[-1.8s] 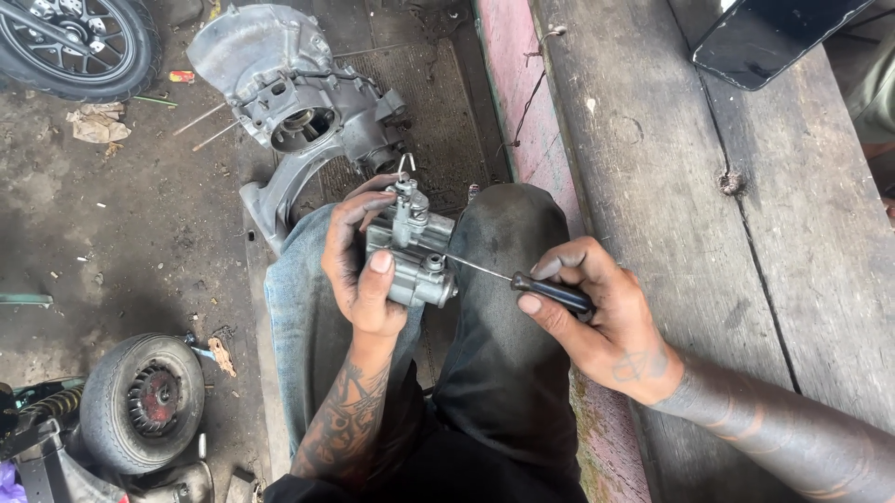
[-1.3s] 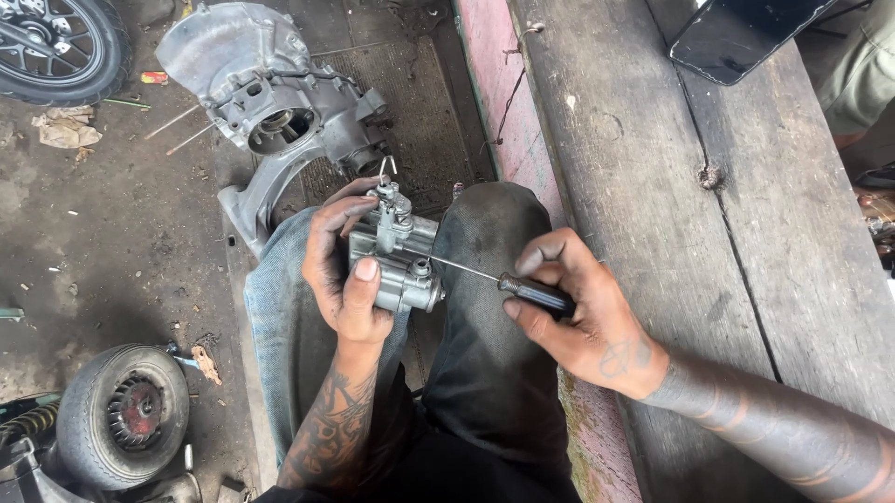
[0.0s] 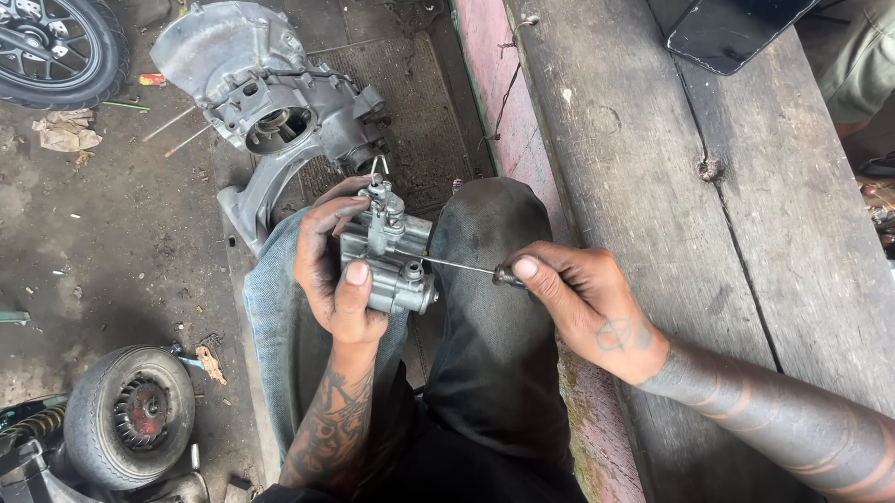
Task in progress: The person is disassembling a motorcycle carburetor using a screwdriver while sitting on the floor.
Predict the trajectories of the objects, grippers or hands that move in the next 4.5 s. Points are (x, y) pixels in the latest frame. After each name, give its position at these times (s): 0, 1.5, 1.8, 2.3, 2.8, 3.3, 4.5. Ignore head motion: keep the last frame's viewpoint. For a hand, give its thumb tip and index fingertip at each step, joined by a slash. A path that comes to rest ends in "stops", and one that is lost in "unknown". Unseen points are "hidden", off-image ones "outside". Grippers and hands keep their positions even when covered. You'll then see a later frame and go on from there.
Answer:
black-handled screwdriver: (501, 275) (497, 282) (492, 280) (498, 276) (497, 281) (500, 274) (494, 295)
left hand: (370, 264)/(371, 205) (362, 273)/(360, 208) (354, 272)/(355, 208) (362, 272)/(361, 208) (364, 269)/(363, 206) (366, 269)/(364, 208) (378, 286)/(379, 214)
right hand: (525, 262)/(508, 285) (515, 279)/(494, 280) (519, 276)/(519, 308) (525, 262)/(505, 283) (519, 265)/(495, 282) (517, 293)/(491, 257) (508, 293)/(476, 271)

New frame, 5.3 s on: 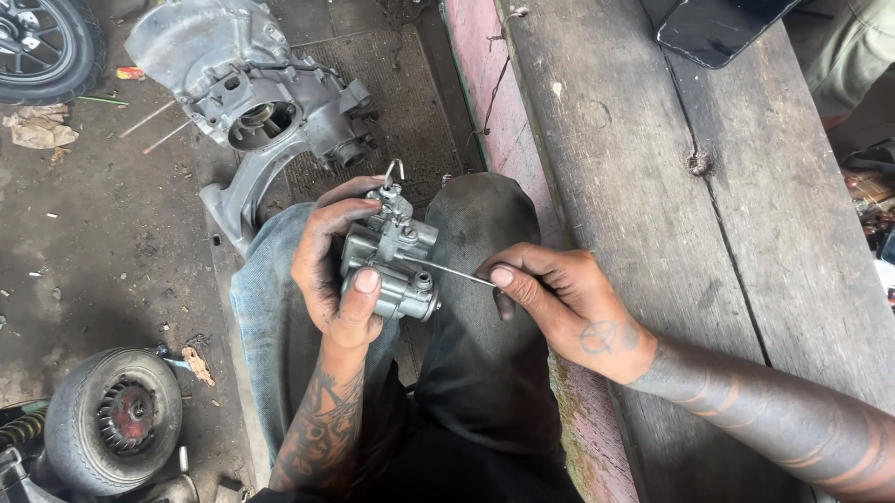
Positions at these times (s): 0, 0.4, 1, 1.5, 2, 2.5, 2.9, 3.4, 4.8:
silver metal carburetor: (392, 256) (391, 252) (386, 253) (384, 256) (390, 251) (335, 225) (360, 236) (374, 255) (203, 308)
black-handled screwdriver: (489, 284) (493, 279) (487, 280) (489, 279) (508, 280) (515, 285) (515, 293) (544, 271) (607, 197)
left hand: (380, 278)/(378, 207) (380, 273)/(376, 205) (374, 274)/(366, 208) (370, 278)/(362, 208) (383, 265)/(379, 201) (269, 215)/(327, 174) (306, 225)/(341, 186) (315, 235)/(372, 200) (129, 293)/(186, 247)
right hand: (499, 280)/(482, 284) (502, 282)/(488, 281) (501, 290)/(486, 257) (502, 293)/(488, 248) (506, 312)/(497, 257) (535, 306)/(519, 277) (505, 307)/(502, 277) (560, 282)/(540, 257) (614, 212)/(595, 196)

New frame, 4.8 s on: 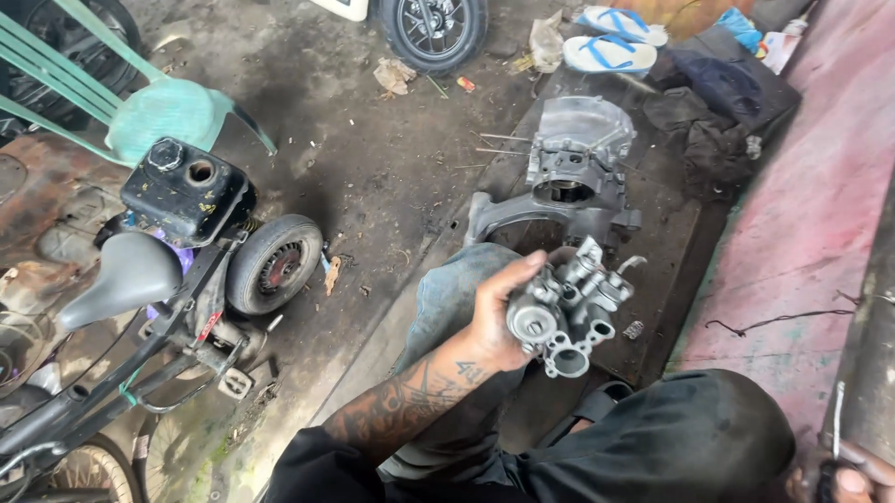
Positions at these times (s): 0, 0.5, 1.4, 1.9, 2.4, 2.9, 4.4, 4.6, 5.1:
silver metal carburetor: (566, 307) (639, 377) (622, 258) (625, 284) (613, 278) (603, 229) (628, 261) (638, 254) (650, 268)
black-handled screwdriver: (835, 450) (822, 451) (797, 453) (807, 378) (757, 306) (715, 322) (686, 321) (679, 316) (658, 315)
left hand: (533, 259)/(587, 258) (602, 374)/(689, 371) (588, 204)/(642, 208) (593, 228)/(666, 243) (581, 238)/(630, 240) (570, 207)/(614, 201) (613, 240)/(630, 228) (637, 251)/(643, 227) (657, 282)/(654, 236)

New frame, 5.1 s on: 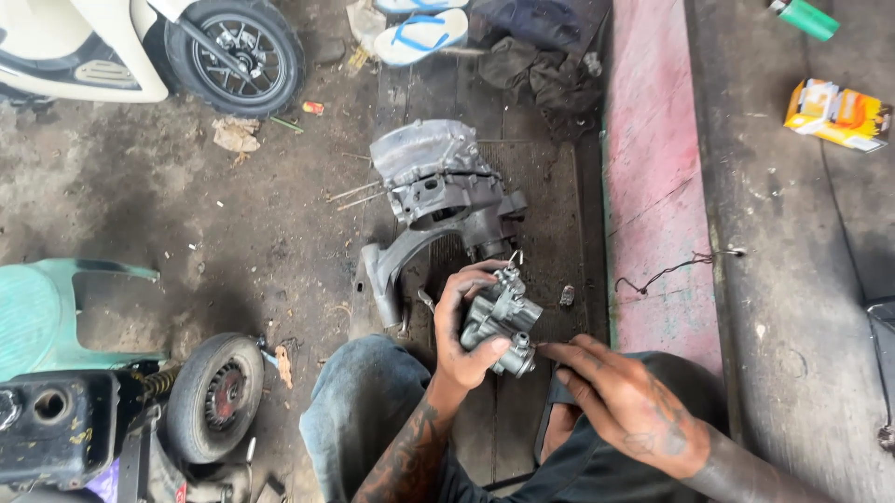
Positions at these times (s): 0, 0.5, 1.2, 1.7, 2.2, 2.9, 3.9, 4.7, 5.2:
left hand: (509, 344)/(496, 280) (500, 338)/(489, 281) (492, 334)/(484, 281) (501, 340)/(491, 283) (513, 347)/(495, 288) (509, 339)/(500, 284) (507, 335)/(504, 289) (509, 336)/(502, 289) (505, 329)/(500, 286)

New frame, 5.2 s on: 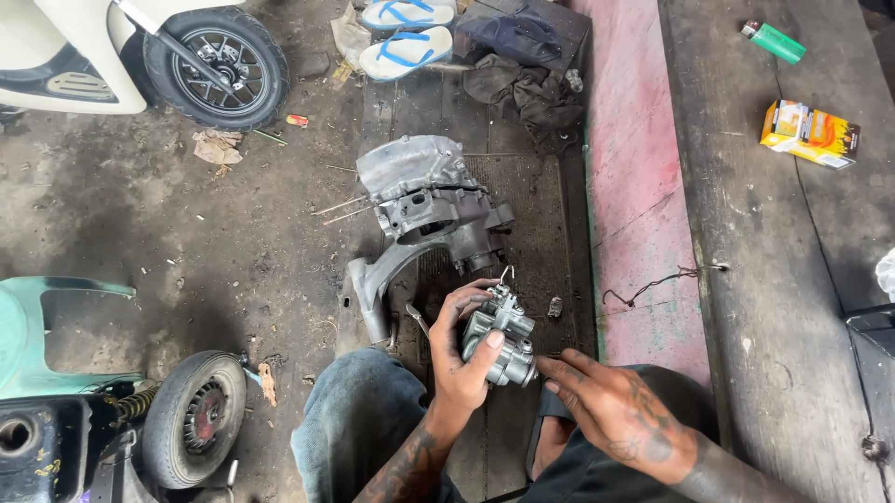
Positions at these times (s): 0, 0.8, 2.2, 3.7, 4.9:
silver metal carburetor: (501, 338) (501, 342) (502, 338) (496, 332) (487, 313)
left hand: (500, 342)/(493, 299) (500, 343)/(495, 299) (496, 337)/(495, 295) (483, 325)/(490, 288) (450, 303)/(485, 271)
right hand: (561, 390)/(543, 358) (559, 387)/(540, 359) (555, 384)/(537, 360) (556, 384)/(532, 355) (594, 402)/(577, 371)

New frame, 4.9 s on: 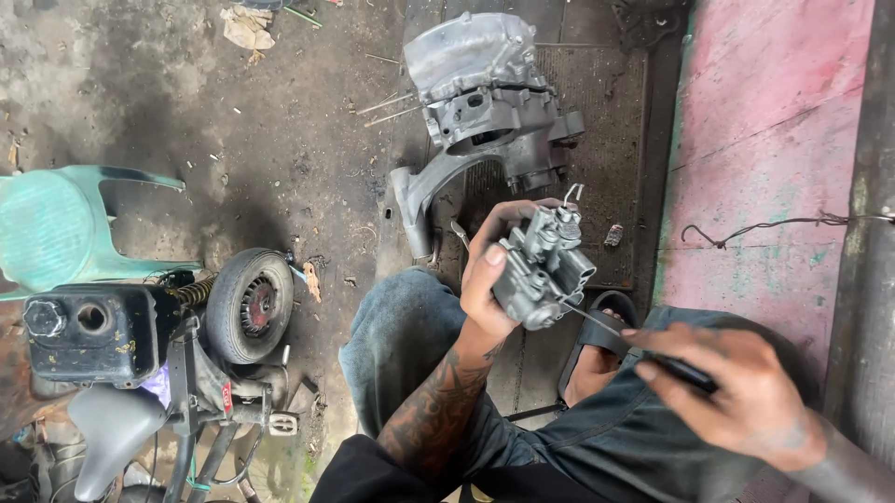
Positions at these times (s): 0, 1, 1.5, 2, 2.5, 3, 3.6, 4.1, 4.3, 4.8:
silver metal carburetor: (541, 265) (551, 291) (534, 286) (545, 288) (545, 292) (548, 298) (547, 300) (553, 297) (549, 295) (536, 288)
black-handled screwdriver: (632, 347) (641, 317) (660, 299) (637, 313) (651, 307) (662, 301) (626, 302) (615, 309) stops
left hand: (498, 252)/(542, 213) (539, 294)/(559, 236) (501, 287)/(531, 230) (526, 285)/(543, 232) (523, 291)/(542, 236) (521, 301)/(539, 240) (525, 308)/(546, 247) (538, 302)/(551, 244) (536, 294)/(548, 241) (509, 273)/(531, 230)
right hand: (655, 371)/(641, 336) (662, 340)/(649, 309) (669, 317)/(650, 295) (651, 333)/(638, 300) (658, 331)/(643, 302) (671, 311)/(643, 297) (639, 319)/(618, 294) (646, 345)/(632, 306) (646, 350)/(633, 309) (647, 346)/(641, 310)

